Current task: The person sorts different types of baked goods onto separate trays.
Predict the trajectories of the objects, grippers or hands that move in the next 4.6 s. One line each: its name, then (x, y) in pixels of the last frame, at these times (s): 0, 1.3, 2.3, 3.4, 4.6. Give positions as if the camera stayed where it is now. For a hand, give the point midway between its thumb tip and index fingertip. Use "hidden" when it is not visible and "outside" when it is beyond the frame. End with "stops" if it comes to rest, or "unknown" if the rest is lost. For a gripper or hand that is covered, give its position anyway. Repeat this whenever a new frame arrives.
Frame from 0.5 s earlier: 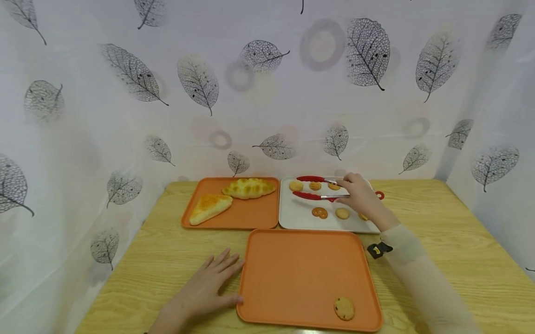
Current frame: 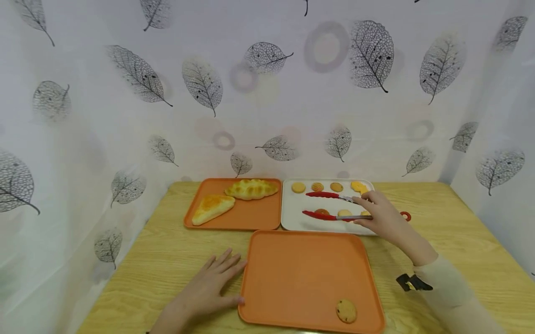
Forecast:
red-tipped metal tongs: (348, 208) (394, 284) (397, 298) (371, 247) (342, 212)
round chocolate chip cookie: (346, 311) (346, 311) (346, 311) (322, 252) (304, 214)
right hand: (353, 211) (400, 287) (403, 298) (374, 249) (347, 214)

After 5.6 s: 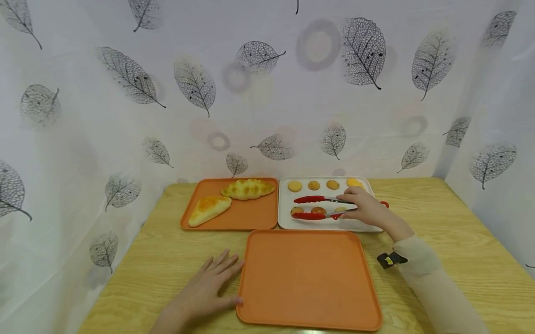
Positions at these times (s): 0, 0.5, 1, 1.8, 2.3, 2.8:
red-tipped metal tongs: (334, 208) (357, 213) (395, 231) (432, 244) (438, 247) (441, 249)
right hand: (340, 208) (363, 216) (406, 237) (447, 253) (454, 254) (457, 254)

